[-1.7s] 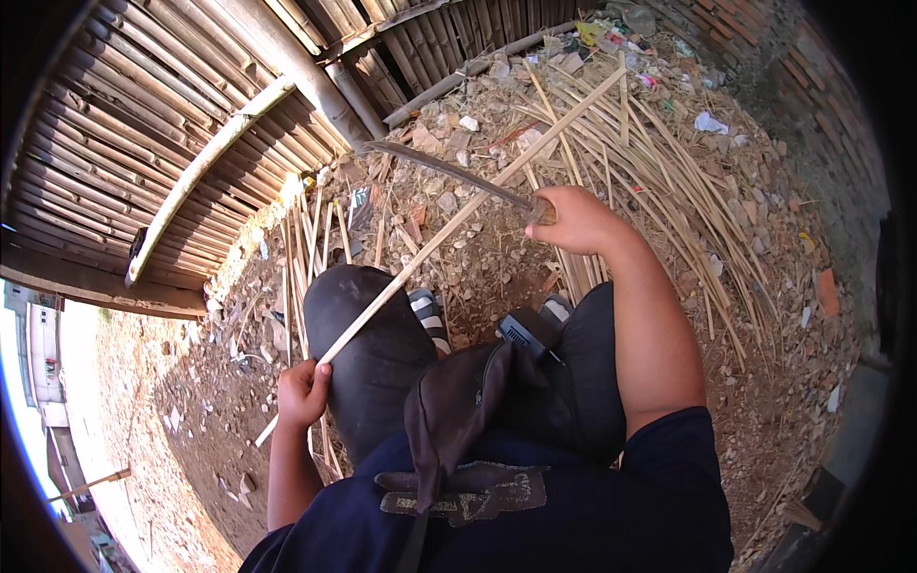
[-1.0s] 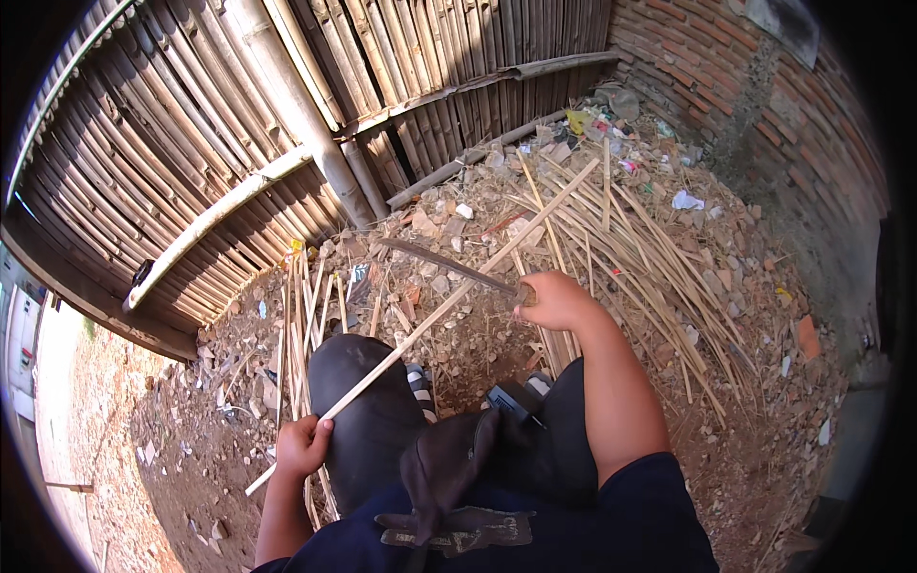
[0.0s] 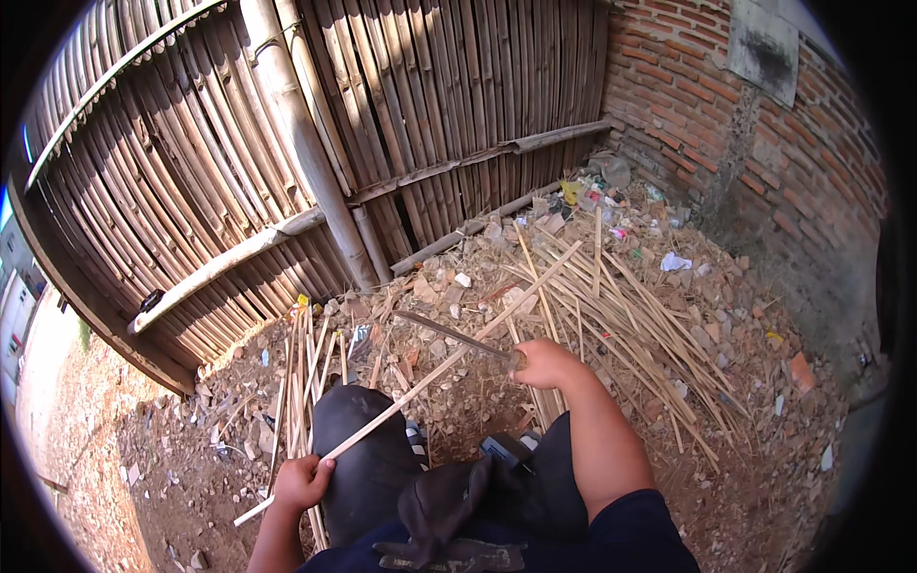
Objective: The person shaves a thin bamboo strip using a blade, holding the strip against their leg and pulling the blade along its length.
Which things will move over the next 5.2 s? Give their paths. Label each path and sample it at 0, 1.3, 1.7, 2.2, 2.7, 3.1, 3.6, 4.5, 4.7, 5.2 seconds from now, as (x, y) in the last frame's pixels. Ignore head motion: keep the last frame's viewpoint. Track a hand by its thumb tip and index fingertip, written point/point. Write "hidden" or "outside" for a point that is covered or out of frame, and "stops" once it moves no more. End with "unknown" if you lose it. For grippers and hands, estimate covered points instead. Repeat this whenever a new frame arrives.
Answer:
machete: (467, 341) (468, 332) (475, 330) (490, 322) (480, 326) (488, 319) (485, 319) (493, 316) (459, 339) (476, 324)
thin pale bamboo strip: (421, 385) (424, 375) (422, 380) (422, 381) (422, 378) (423, 378) (424, 376) stops
right hand: (512, 378)/(514, 357) (509, 375)/(515, 355) (518, 370)/(520, 349) (531, 362)/(536, 344) (523, 366)/(527, 349) (526, 364)/(530, 345) (526, 364)/(530, 347) (527, 365)/(532, 343) (510, 378)/(512, 353) (519, 369)/(522, 345)

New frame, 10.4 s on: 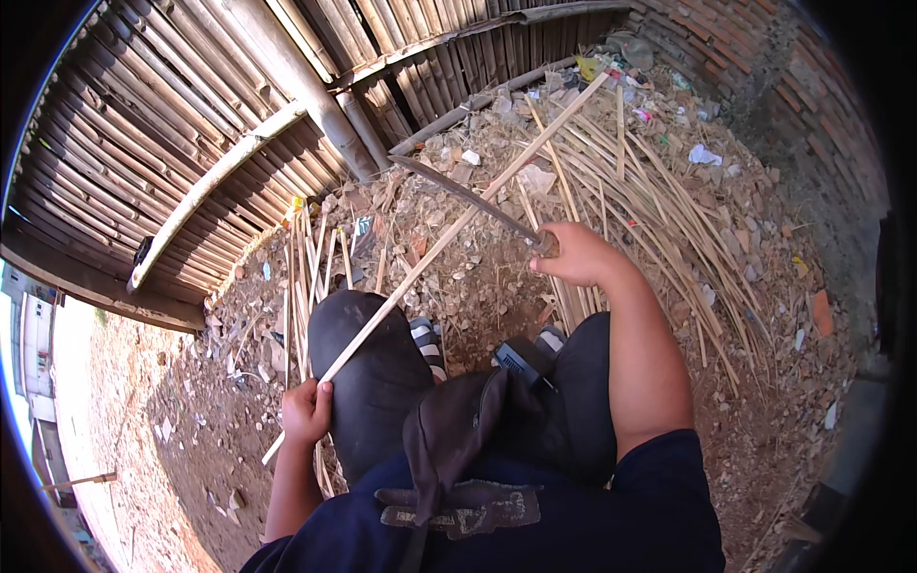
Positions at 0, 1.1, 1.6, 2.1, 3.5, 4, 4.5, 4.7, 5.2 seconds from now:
machete: (481, 203) (483, 213) (482, 209) (480, 208) (481, 202) (479, 201) (480, 200) (475, 196) (438, 235)
right hand: (535, 270)/(539, 232) (538, 265)/(542, 232) (536, 267)/(541, 233) (535, 269)/(542, 235) (534, 269)/(536, 236) (535, 268)/(538, 240) (535, 267)/(536, 236) (535, 268)/(537, 233) (509, 279)/(513, 251)

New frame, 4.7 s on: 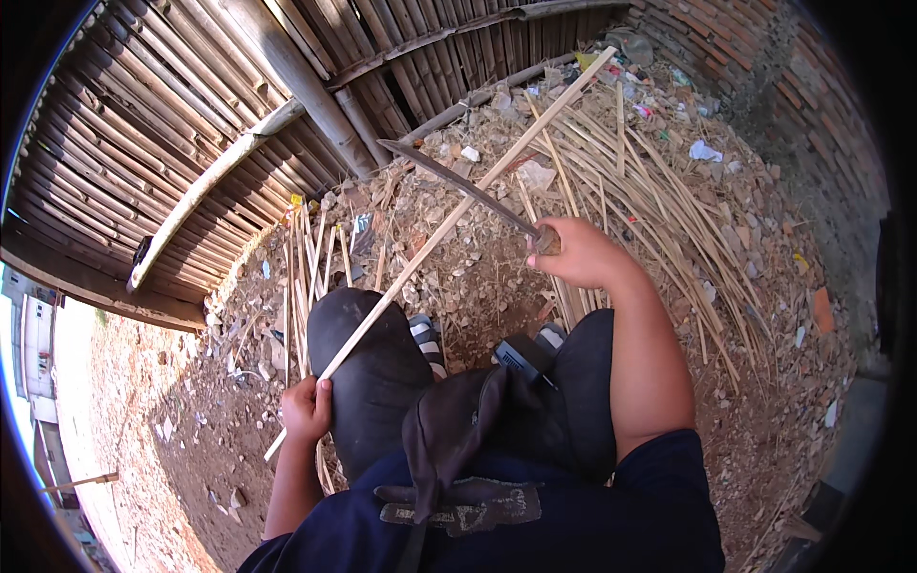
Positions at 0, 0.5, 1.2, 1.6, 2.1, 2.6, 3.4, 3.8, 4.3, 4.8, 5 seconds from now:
machete: (474, 192) (437, 232) (519, 176) (494, 200) (481, 212) (471, 217) (460, 208) (496, 189) (504, 206) (458, 209) (477, 178)
thin pale bamboo strip: (433, 242) (423, 239) (416, 258) (409, 258) (410, 248) (411, 238) (405, 235) (404, 243) (396, 258) (424, 292) (426, 292)
right hand: (535, 264)/(537, 229) (508, 276)/(512, 247) (560, 236)/(571, 214) (544, 257)/(551, 229) (541, 261)/(547, 240) (537, 265)/(538, 237) (530, 262)/(530, 240) (548, 250)/(554, 221) (556, 259)/(560, 235) (499, 277)/(500, 259) (495, 263)/(494, 254)

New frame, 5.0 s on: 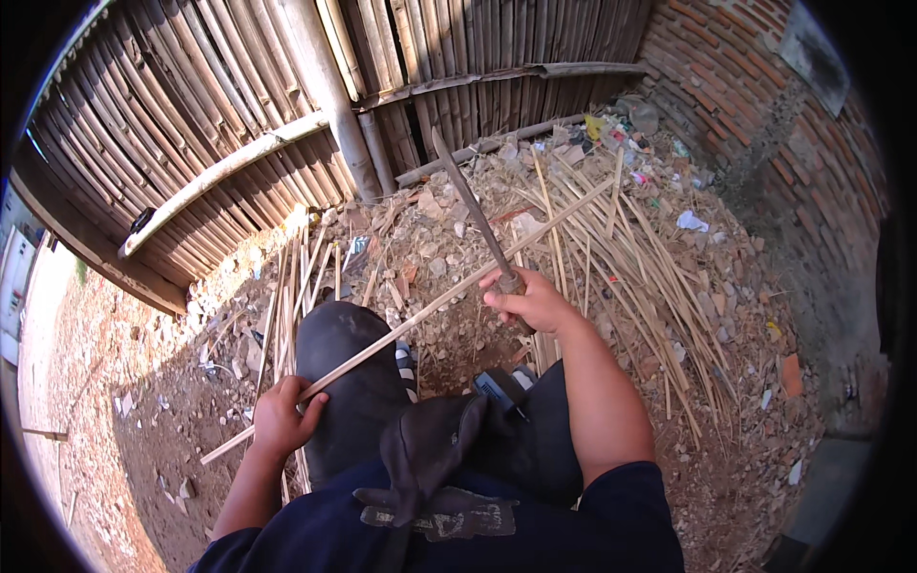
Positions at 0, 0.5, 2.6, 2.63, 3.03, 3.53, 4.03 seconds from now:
machete: (481, 222) (503, 210) (506, 204) (506, 205) (485, 198) (483, 207) (531, 204)
thin pale bamboo strip: (418, 317) (426, 315) (421, 320) (426, 319) (445, 302) (313, 254) hidden
left hand: (321, 396)/(305, 391) (322, 499)/(395, 406) (285, 552)/(536, 511) (341, 538)/(510, 463) (338, 413)/(320, 385) (268, 408)/(250, 397) (260, 408)/(242, 393)
right hand: (485, 300)/(485, 292) (494, 279)/(498, 275) (492, 281)/(491, 272) (493, 281)/(493, 273) (482, 279)/(484, 274) (489, 280)/(488, 266) (517, 250)/(525, 244)

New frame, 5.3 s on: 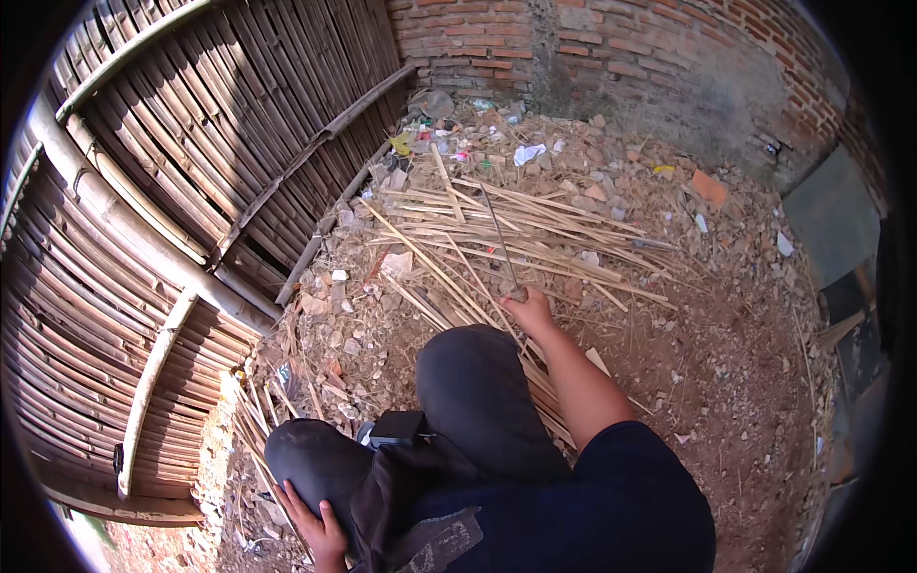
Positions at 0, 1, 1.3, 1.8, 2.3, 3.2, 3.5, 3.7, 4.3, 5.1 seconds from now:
machete: (504, 248) hidden hidden hidden hidden (473, 314) (455, 393) (439, 438) (449, 322) (335, 357)
wider brown bamboo strip: hidden (465, 322) (465, 322) (456, 327) (442, 318) (394, 286) (395, 388) (406, 429) (381, 376) (328, 385)
right hand: (499, 300)/(504, 299) (523, 386)/(528, 381) (530, 393)/(538, 389) (545, 404)/(549, 399) (557, 407)/(564, 402) (530, 361)/(532, 343) (522, 413)/(519, 395) (512, 438)/(504, 416) (519, 351)/(520, 318) (392, 360)/(392, 340)

